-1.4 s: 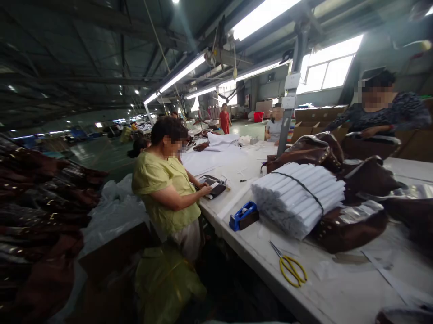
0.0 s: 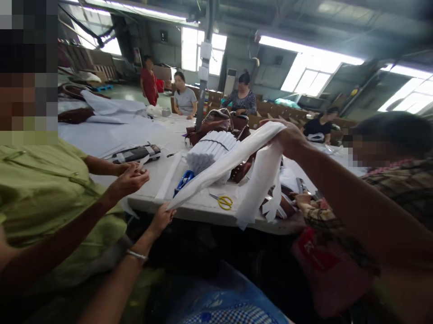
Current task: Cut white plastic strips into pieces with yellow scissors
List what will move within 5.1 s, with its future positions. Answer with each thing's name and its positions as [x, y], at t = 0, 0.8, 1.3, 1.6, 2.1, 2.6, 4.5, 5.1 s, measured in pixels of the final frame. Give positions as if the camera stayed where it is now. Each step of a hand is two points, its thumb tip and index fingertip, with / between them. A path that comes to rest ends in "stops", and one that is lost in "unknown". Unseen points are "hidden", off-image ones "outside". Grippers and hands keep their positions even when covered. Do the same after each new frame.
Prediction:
bundle of white plastic strips: [254, 153] [275, 119] [286, 170] [283, 188] [286, 194] [286, 194] [270, 166] [301, 207]
left hand: [176, 209]/[175, 209] [231, 187]/[229, 187] [225, 211]/[220, 187] [313, 145]/[273, 102] unknown
right hand: [269, 132]/[261, 124] outside [289, 104]/[266, 93] [272, 132]/[252, 105] [284, 133]/[277, 98] [286, 145]/[283, 113] [263, 203]/[254, 204] [306, 190]/[292, 163]

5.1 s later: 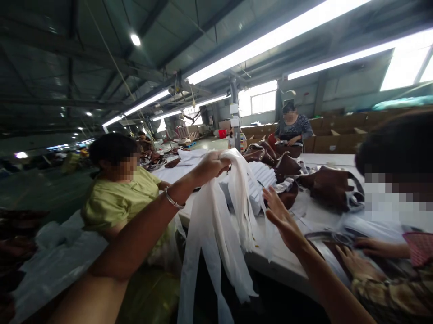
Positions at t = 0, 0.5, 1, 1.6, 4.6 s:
bundle of white plastic strips: [218, 212] [230, 223] [234, 231] [234, 226] [192, 237]
left hand: [234, 162]/[230, 164] [239, 183]/[241, 185] [236, 181]/[243, 173] [224, 189]/[226, 165] [169, 282]/[181, 284]
right hand: [264, 210]/[268, 186] [235, 190]/[238, 193] [226, 200]/[230, 200] [218, 193]/[223, 192] [208, 186]/[214, 190]

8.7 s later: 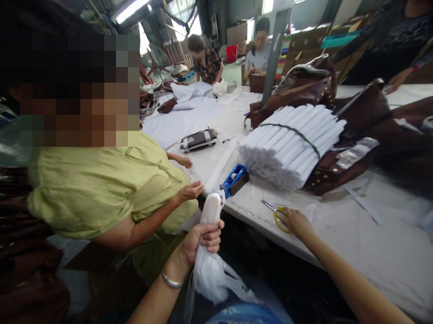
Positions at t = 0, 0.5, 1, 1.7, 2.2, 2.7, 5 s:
bundle of white plastic strips: [211, 248] [208, 249] [217, 262] [217, 258] [214, 266] [212, 265] [224, 268]
yellow scissors: [279, 216] [284, 237] [250, 237] [245, 243] [251, 238] [282, 285] outside
left hand: [218, 228]/[220, 228] [217, 227]/[220, 227] [231, 245]/[234, 245] [239, 251]/[236, 250] [223, 226]/[230, 230] [222, 221]/[225, 230] [222, 282]/[222, 251]
right hand: [284, 219]/[282, 212] [272, 234]/[276, 222] [235, 226]/[242, 212] [231, 233]/[240, 208] [235, 231]/[242, 209] [271, 262]/[259, 233] outside/[232, 322]

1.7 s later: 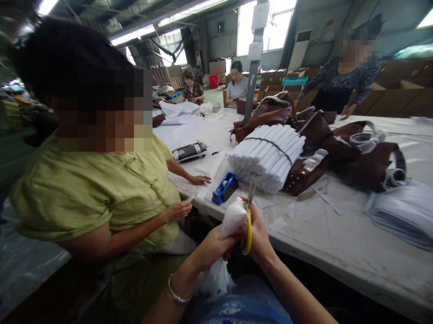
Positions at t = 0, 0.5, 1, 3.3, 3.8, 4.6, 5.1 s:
bundle of white plastic strips: [225, 243] [222, 253] [220, 252] [229, 256] [222, 251] [223, 257] [224, 259]
yellow scissors: [248, 223] [251, 222] [278, 252] [278, 314] [275, 318] [272, 316] [275, 313]
left hand: [243, 234]/[239, 238] [228, 214]/[232, 222] [226, 210]/[228, 222] [229, 269]/[226, 242] [214, 261]/[217, 259] [214, 266]/[217, 261] [217, 267]/[218, 261]
right hand: [237, 215]/[239, 200] [238, 217]/[240, 203] [269, 234]/[256, 220] [287, 281]/[245, 287] [270, 296]/[244, 295] [268, 289]/[237, 292] [266, 282]/[237, 291]

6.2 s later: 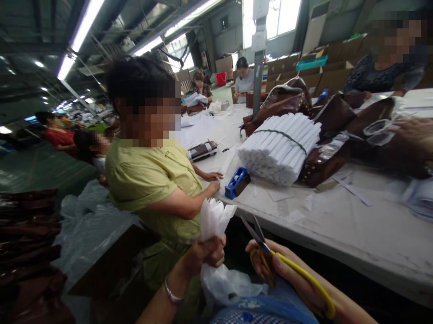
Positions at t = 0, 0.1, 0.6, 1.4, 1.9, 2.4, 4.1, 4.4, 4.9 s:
bundle of white plastic strips: [216, 252] [218, 253] [229, 259] [230, 258] [221, 243] [248, 195] [382, 197] [359, 185] [359, 185]
yellow scissors: [277, 265] [274, 266] [285, 268] [293, 274] [313, 253] [345, 257] [421, 288] [400, 265] [379, 262]
left hand: [217, 240]/[222, 247] [220, 245]/[224, 252] [231, 260]/[235, 268] [236, 258]/[236, 267] [221, 218]/[224, 221] [231, 155]/[228, 161] [374, 164]/[350, 160] [367, 202]/[358, 190] [335, 199]/[330, 195]
right hand: [271, 253]/[248, 249] [270, 257]/[246, 255] [285, 251]/[255, 253] [292, 263]/[261, 255] [309, 238]/[287, 225] [321, 242]/[323, 232] outside outside [371, 266]/[366, 259]

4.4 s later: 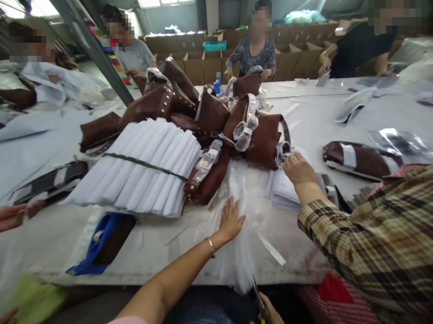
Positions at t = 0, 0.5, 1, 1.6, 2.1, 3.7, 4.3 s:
yellow scissors: [260, 304] [247, 312] [243, 307] [212, 260] [196, 274] [190, 251] [190, 251]
single white plastic strip: hidden hidden [208, 229] outside outside outside outside
left hand: [243, 214]/[238, 200] [219, 223]/[217, 217] [208, 219]/[209, 222] [136, 271]/[145, 274] outside unknown
right hand: [282, 159]/[277, 166] outside/[243, 297] [236, 312]/[238, 285] [211, 261]/[213, 245] [184, 276]/[186, 278] unknown

